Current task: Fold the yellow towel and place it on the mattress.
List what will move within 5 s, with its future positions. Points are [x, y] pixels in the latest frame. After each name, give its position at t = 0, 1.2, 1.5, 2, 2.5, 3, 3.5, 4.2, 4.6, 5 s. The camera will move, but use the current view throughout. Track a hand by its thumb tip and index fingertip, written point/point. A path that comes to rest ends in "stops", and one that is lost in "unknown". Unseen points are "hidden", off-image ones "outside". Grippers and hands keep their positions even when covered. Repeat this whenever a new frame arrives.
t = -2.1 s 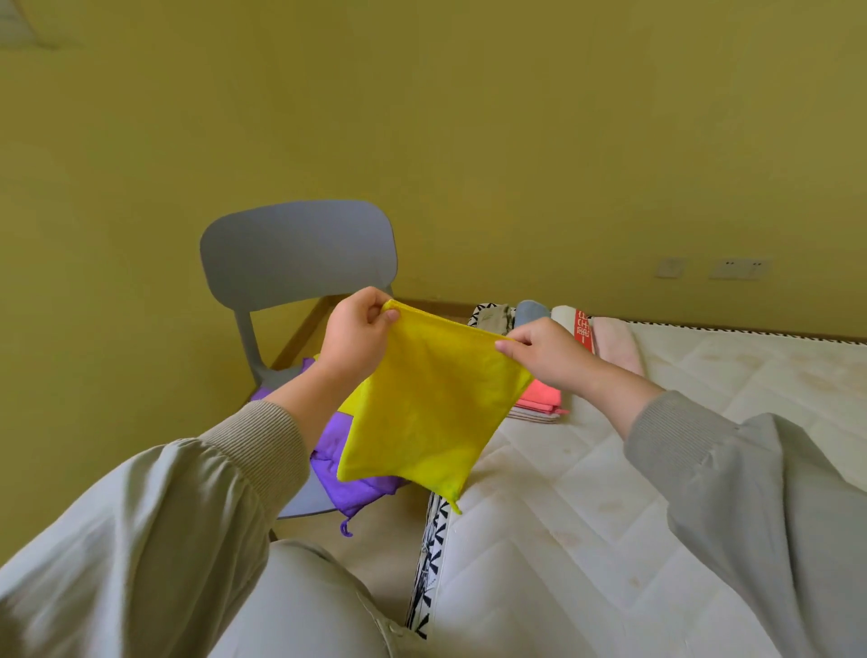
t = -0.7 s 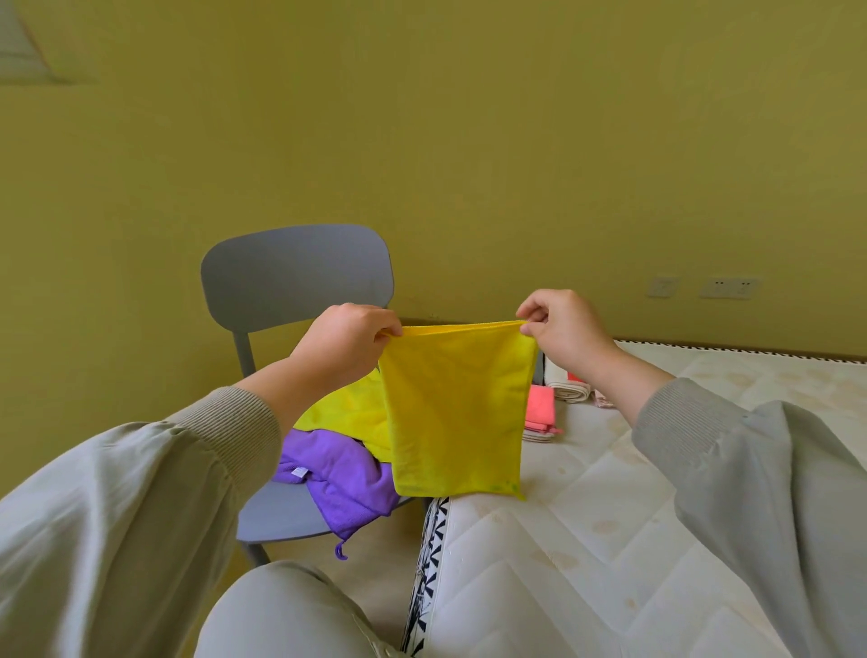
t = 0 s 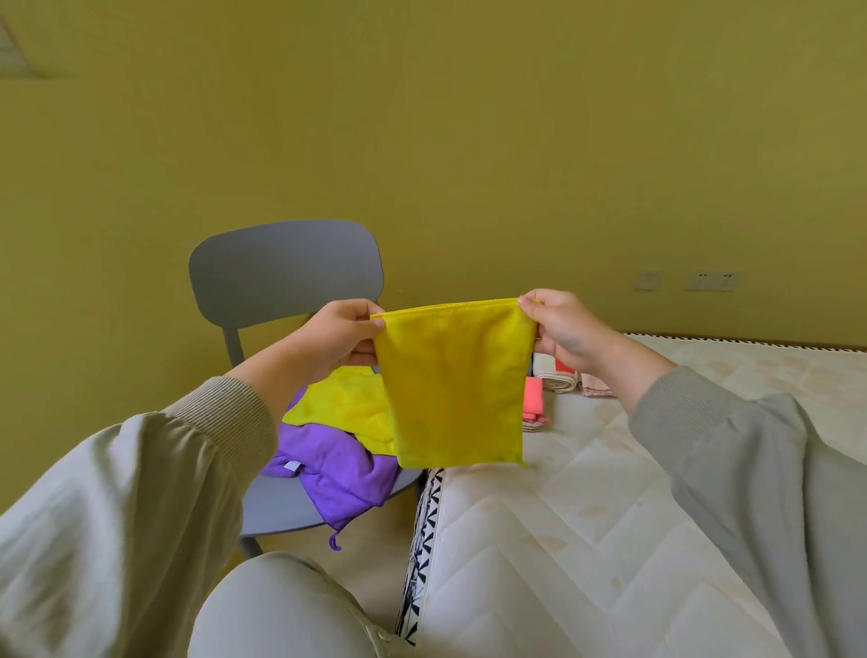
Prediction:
yellow towel: [454, 384] [501, 470] [502, 481] [504, 492] [495, 489] [490, 495] [494, 501] [495, 501] [496, 501] [507, 500]
left hand: [383, 323]/[388, 328] [433, 411]/[446, 416] [452, 495]/[451, 488] [449, 521]/[436, 488] [456, 492]/[448, 458] [468, 507]/[457, 470] [436, 467]/[444, 447] [453, 451]/[450, 447] [489, 487]/[486, 463] [486, 486]/[478, 454]
right hand: [518, 301]/[514, 313] [546, 413]/[543, 413] [563, 492]/[560, 478] [575, 525]/[568, 503] [520, 488]/[526, 461] [503, 463]/[519, 435] [502, 483]/[507, 456] [502, 483]/[507, 458] [504, 487]/[508, 463] [534, 475]/[550, 452]

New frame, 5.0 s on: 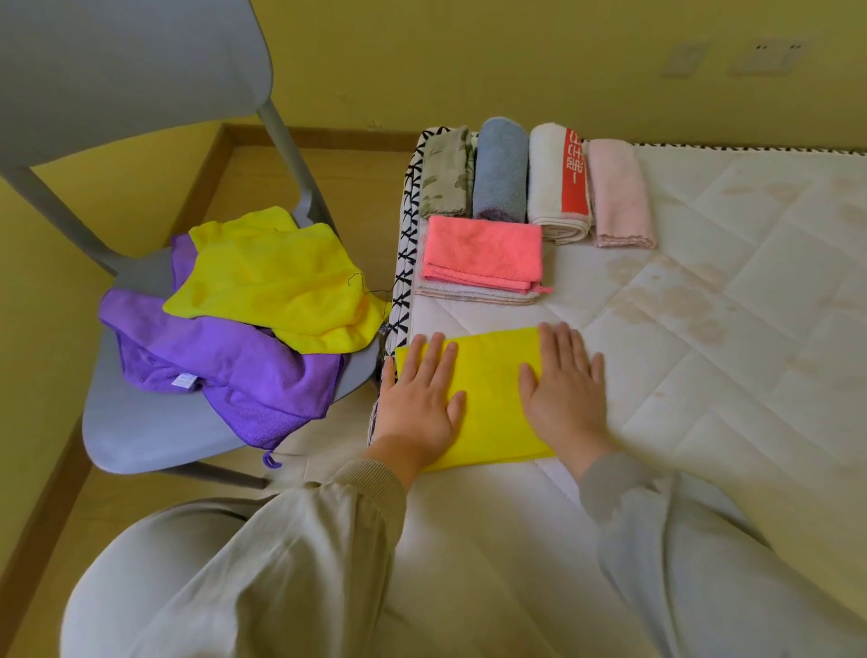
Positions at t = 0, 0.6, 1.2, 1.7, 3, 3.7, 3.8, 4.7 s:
yellow towel: [488, 397] [498, 391] [477, 421] [479, 421] [480, 416] [477, 424] stops
left hand: [461, 388]/[450, 341] [436, 373]/[433, 361] [409, 397]/[401, 415] [430, 397]/[418, 386] [433, 387]/[405, 370] [416, 424]/[412, 362] [436, 407]/[429, 356] [456, 437]/[438, 371]
right hand: [525, 365]/[546, 328] [556, 371]/[571, 367] [511, 364]/[511, 373] [525, 406]/[530, 402] [514, 391]/[520, 401] [507, 435]/[521, 416] [505, 433]/[524, 405] [505, 421]/[520, 372]

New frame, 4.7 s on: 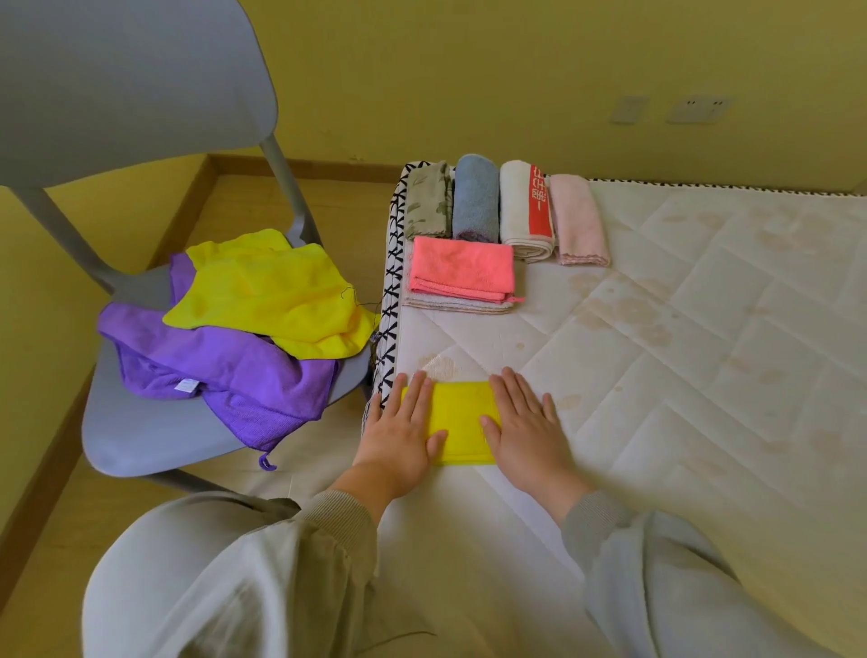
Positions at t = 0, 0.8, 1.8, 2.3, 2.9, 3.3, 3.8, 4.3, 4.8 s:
yellow towel: [461, 422] [488, 386] [471, 258] [466, 256] [471, 257] [467, 248] [469, 260] stops
left hand: [444, 427]/[425, 371] [438, 416]/[412, 359] [436, 360]/[423, 325] [436, 359]/[423, 323] [436, 359]/[423, 325] [437, 361]/[424, 328] [437, 362]/[420, 326] [292, 372]/[302, 359] [297, 367]/[284, 319]
right hand: [486, 413]/[498, 372] [507, 365]/[500, 360] [495, 248]/[497, 249] [490, 244]/[497, 242] [491, 254]/[495, 254] [437, 248]/[433, 221] [436, 276]/[429, 244] [335, 332]/[342, 323] [323, 303]/[321, 300]

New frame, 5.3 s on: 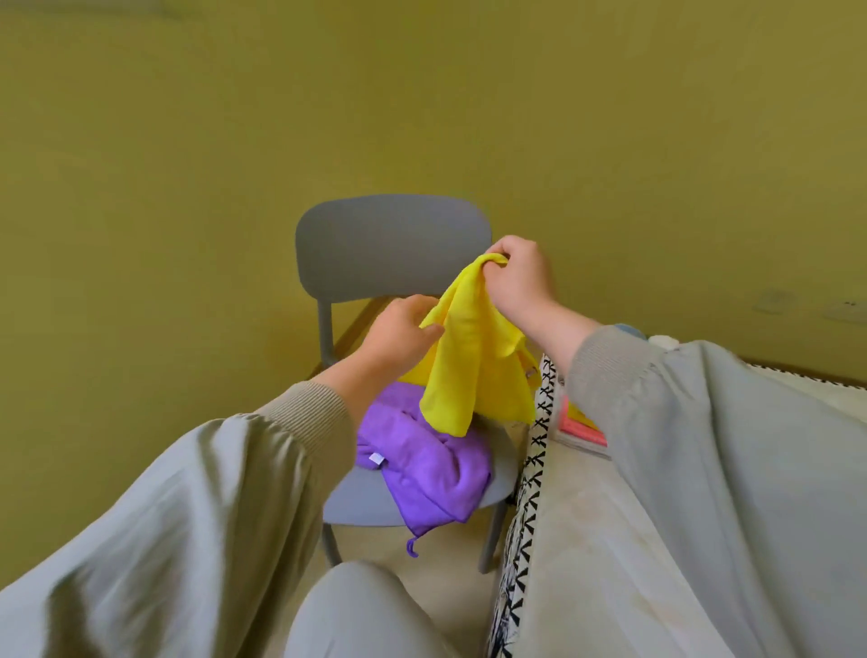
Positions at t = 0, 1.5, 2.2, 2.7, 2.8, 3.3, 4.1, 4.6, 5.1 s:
yellow towel: [463, 342] [406, 353] [526, 304] [496, 260] [499, 277] [449, 340] [403, 356] [373, 352] [451, 233]
yellow towel: [507, 389] [478, 445] stops
left hand: [440, 324]/[438, 301] [376, 288]/[383, 290] [424, 245]/[434, 261] [470, 18]/[472, 67] outside/[490, 36] outside/[422, 5] outside/[375, 8] outside [293, 12]/[289, 102]
right hand: [496, 265]/[480, 265] [441, 254]/[444, 271] [606, 29]/[627, 59] [669, 107]/[674, 90] [643, 110]/[635, 111] [492, 24]/[476, 36] [487, 33]/outside outside outside

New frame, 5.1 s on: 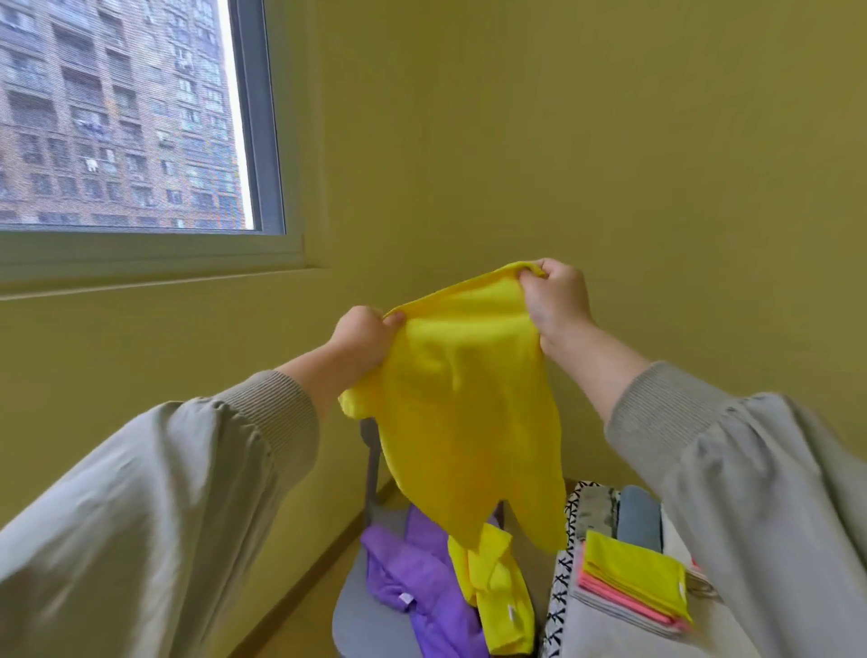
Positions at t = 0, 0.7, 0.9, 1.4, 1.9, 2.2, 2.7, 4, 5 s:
yellow towel: [467, 400] [443, 408] [446, 379] [540, 459] outside outside outside outside outside
left hand: [401, 312]/[394, 342] [386, 311]/[386, 323] [398, 325]/[402, 337] [500, 382]/[512, 396] [570, 510]/[569, 527] [561, 561]/[560, 577] [575, 580]/[588, 595] outside outside
right hand: [523, 271]/[516, 276] [526, 292]/[523, 301] [527, 303]/[521, 312] [623, 361]/[618, 366] [821, 535]/[849, 564] [782, 604]/[792, 627] [785, 628]/[776, 633] outside outside

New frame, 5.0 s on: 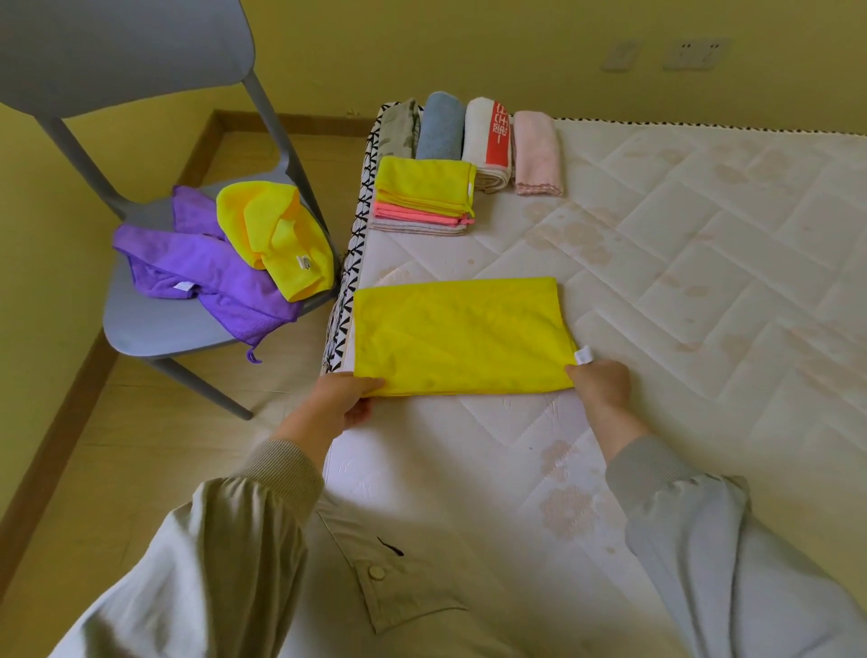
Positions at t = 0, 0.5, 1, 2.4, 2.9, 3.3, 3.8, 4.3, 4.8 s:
yellow towel: [462, 338] [462, 352] [459, 353] [460, 346] [419, 361] [378, 331] [400, 388] [413, 386] [419, 330]
left hand: [382, 386]/[369, 384] [416, 333]/[408, 300] [414, 335]/[404, 300] [414, 337]/[404, 291] [385, 312]/[380, 310] [283, 269]/[281, 293] [298, 280]/[305, 288] [319, 306]/[318, 306] [333, 242]/[355, 262]
right hand: [572, 374]/[575, 379] [450, 336]/[448, 301] [490, 315]/[503, 288] [524, 306]/[533, 305] [406, 323]/[418, 316] [425, 308]/[439, 292] [426, 268]/[413, 248] [453, 284]/[446, 292] [495, 208]/[469, 241]

